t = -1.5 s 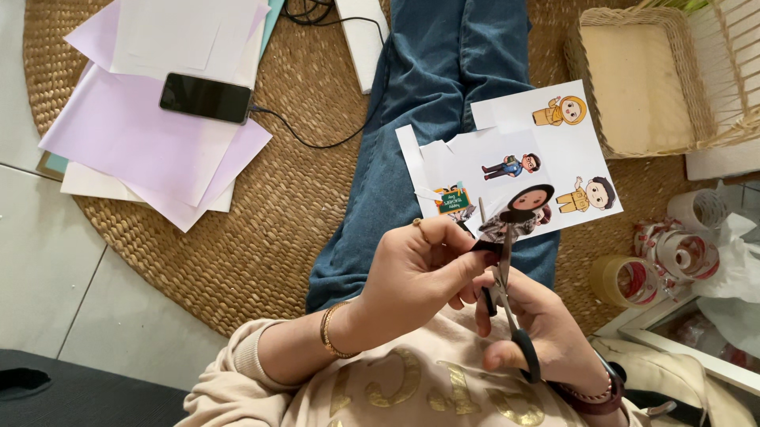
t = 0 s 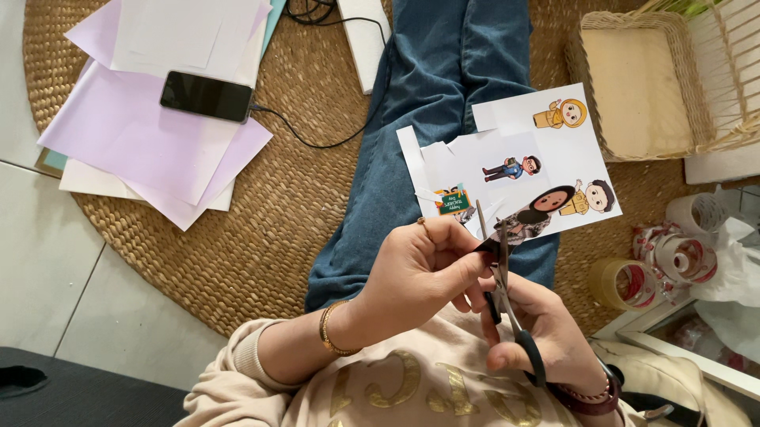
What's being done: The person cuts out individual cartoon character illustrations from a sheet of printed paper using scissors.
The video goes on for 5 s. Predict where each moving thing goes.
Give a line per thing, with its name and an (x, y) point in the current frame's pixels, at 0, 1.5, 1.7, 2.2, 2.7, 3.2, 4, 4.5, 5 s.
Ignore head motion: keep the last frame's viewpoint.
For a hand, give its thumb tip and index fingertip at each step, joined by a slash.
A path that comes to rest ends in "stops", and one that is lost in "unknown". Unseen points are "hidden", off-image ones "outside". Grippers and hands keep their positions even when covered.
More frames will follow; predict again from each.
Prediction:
black-handled scissors: (501, 288) (501, 289) (505, 287) (504, 286) (509, 296) (525, 295) (597, 249) (517, 308) (513, 302)
paper cutout of woman in black hijab: (528, 218) (531, 218) (523, 211) (534, 213) (529, 217) (505, 202) (529, 229) (548, 242) (536, 232)
left hand: (488, 260)/(479, 263) (491, 260)/(477, 266) (497, 266)/(488, 265) (495, 268)/(489, 268) (479, 263)/(469, 269) (467, 247)/(459, 249) (467, 239)/(466, 246) (476, 240)/(472, 250) (473, 239)/(466, 249)
right hand: (495, 360)/(469, 294) (494, 367)/(472, 302) (491, 358)/(476, 302) (494, 357)/(474, 300) (516, 379)/(474, 304) (531, 371)/(496, 313) (559, 249)/(565, 236) (517, 381)/(485, 323) (518, 382)/(481, 319)

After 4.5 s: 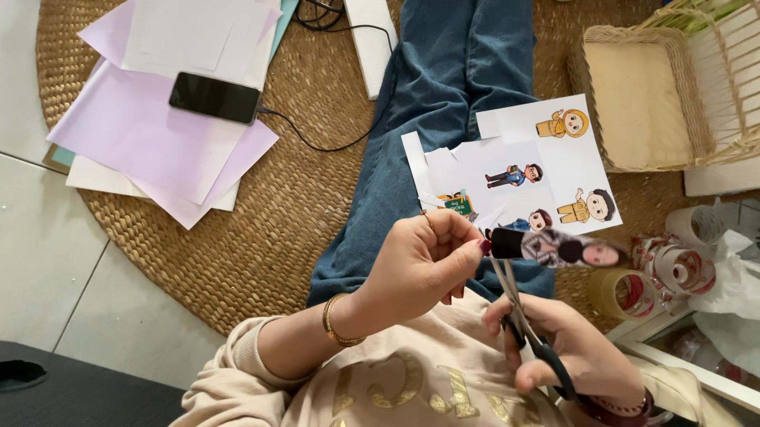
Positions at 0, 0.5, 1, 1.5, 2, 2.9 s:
black-handled scissors: (519, 313) (515, 307) (507, 297) (504, 292) stops
paper cutout of woman in black hijab: (551, 248) (540, 239) (535, 249) (534, 243) (518, 241) (526, 243)
right hand: (519, 384)/(487, 328) (520, 385)/(483, 323) (518, 374)/(484, 322) (514, 370)/(480, 316) (505, 368)/(478, 314) (505, 363)/(479, 313)

